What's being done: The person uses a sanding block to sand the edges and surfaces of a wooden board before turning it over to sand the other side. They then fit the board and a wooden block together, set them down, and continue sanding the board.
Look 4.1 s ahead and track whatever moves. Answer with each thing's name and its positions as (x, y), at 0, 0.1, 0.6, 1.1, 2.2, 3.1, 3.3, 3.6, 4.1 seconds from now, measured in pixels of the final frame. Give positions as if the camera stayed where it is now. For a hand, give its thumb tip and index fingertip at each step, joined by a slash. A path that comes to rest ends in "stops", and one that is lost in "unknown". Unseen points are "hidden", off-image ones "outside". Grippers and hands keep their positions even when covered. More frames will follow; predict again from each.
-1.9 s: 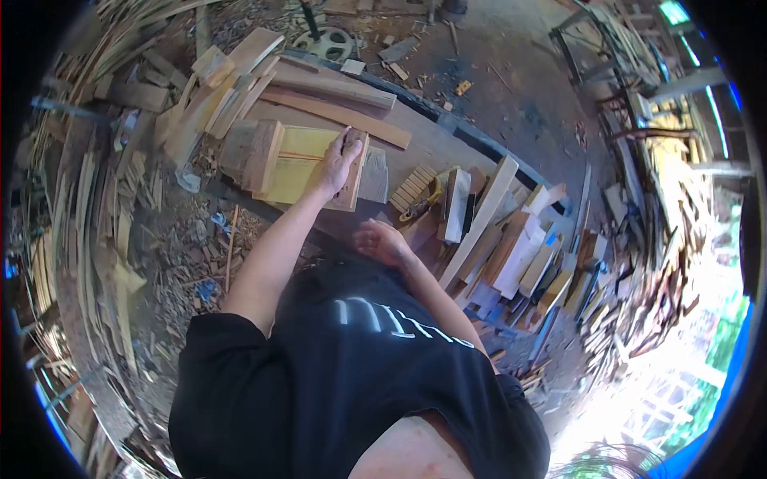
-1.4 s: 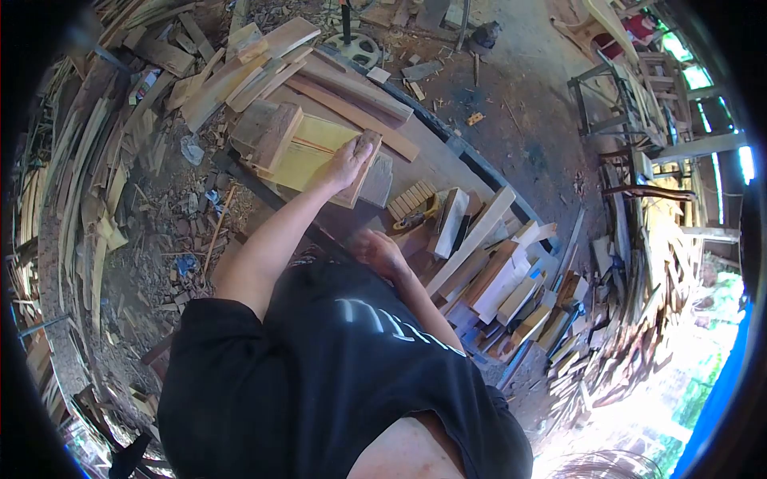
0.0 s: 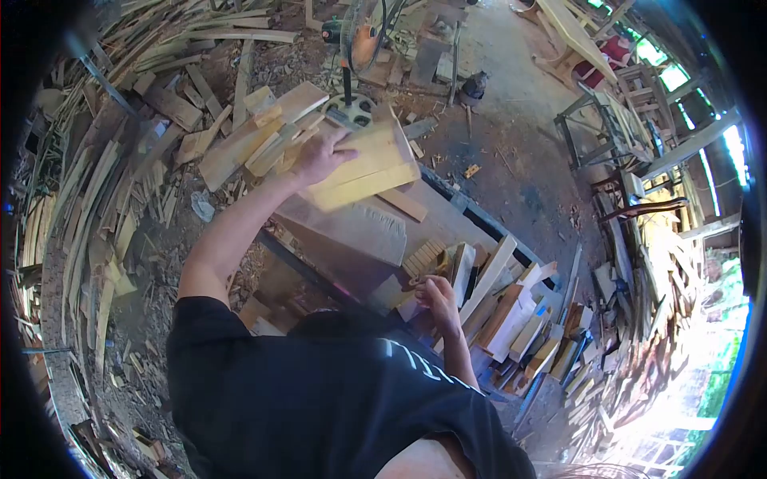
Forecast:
yellow wooden board with block legs: (360, 165) (360, 163) (354, 216) (342, 235) (335, 230) (364, 223) (365, 221) (376, 201) (366, 180)
left hand: (354, 154)/(350, 139) (350, 140)/(345, 133) (325, 188)/(337, 192) (321, 239)/(325, 231) (311, 265)/(311, 251) (304, 230)/(299, 232) (323, 177)/(322, 181) (351, 146)/(358, 166) (337, 119)/(346, 143)
right hand: (429, 281)/(424, 278) (426, 279)/(420, 278) (397, 250)/(384, 244) (387, 256)/(370, 258) (379, 263)/(373, 249) (418, 253)/(414, 255) (406, 242)/(404, 247) (429, 213)/(426, 223) (427, 183)/(422, 194)

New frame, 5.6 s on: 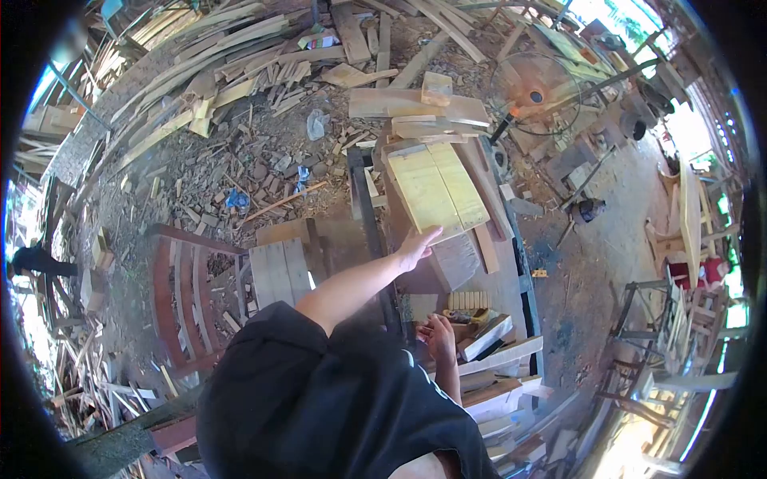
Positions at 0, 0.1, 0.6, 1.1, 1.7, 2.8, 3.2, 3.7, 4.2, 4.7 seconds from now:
yellow wooden board with block legs: (436, 189) (436, 190) (437, 190) (438, 192) (437, 193) (437, 192) (453, 185) (450, 191) (455, 216) (450, 208)
left hand: (440, 228)/(430, 227) (439, 228)/(426, 228) (440, 230)/(429, 235) (441, 232)/(426, 235) (442, 245)/(438, 250) (414, 194)/(419, 201) (436, 162)/(436, 164) (432, 171)/(432, 170) (434, 203)/(439, 200) (438, 204)/(439, 201)
right hand: (434, 316)/(430, 316) (435, 321)/(430, 322) (433, 334)/(428, 335) (432, 337)/(428, 337) unknown

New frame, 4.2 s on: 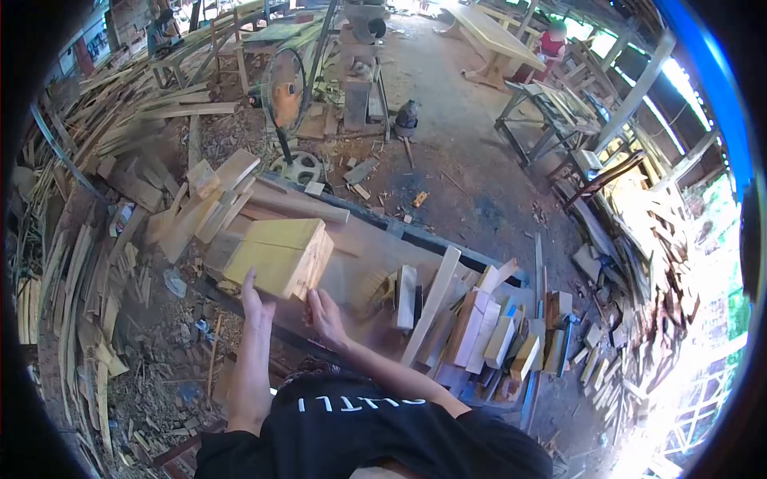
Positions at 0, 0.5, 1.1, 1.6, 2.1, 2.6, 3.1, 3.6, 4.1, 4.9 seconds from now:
yellow wooden board with block legs: (279, 256) (268, 256) (271, 261) (270, 260) (270, 260) (270, 260) (258, 261) (257, 270) (260, 256) (273, 259)
sanding block: (404, 297) (404, 297) (404, 294) (404, 295) (364, 320) (371, 304) (381, 309) (362, 319) (320, 311) (353, 312)
left hand: (252, 268)/(257, 260) (252, 267)/(256, 262) (266, 275)/(274, 276) (293, 309)/(308, 315) (357, 319)/(362, 316) (250, 289)/(259, 291) (229, 261)/(236, 256) (270, 231)/(273, 242) (297, 261)/(289, 235) (236, 255)/(226, 262)
right hand: (312, 291)/(308, 304) (414, 271)/(415, 273) (390, 295)/(423, 295) (403, 298)/(410, 294) (371, 321)/(360, 323) (370, 296)/(365, 302) (375, 306)/(377, 312) (353, 315)/(360, 315) (313, 303)/(322, 306) (347, 307)/(352, 314)

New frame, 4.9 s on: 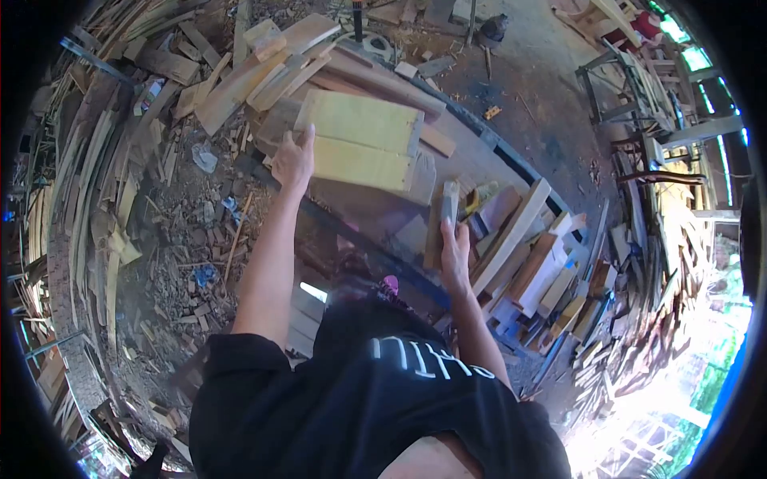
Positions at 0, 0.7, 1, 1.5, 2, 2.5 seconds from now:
sanding block: (443, 223) (425, 169) (424, 166) (419, 190) (430, 150) (473, 190)
left hand: (312, 128)/(293, 135) (409, 140)/(407, 114) (408, 139)/(406, 114) (408, 137)/(409, 112) (408, 140)/(412, 117) (403, 145)/(405, 122)
right hand: (449, 219)/(446, 225) (422, 170)/(430, 179) (420, 165)/(427, 174) (415, 188)/(424, 191) (421, 158)/(437, 156) (462, 203)/(485, 183)

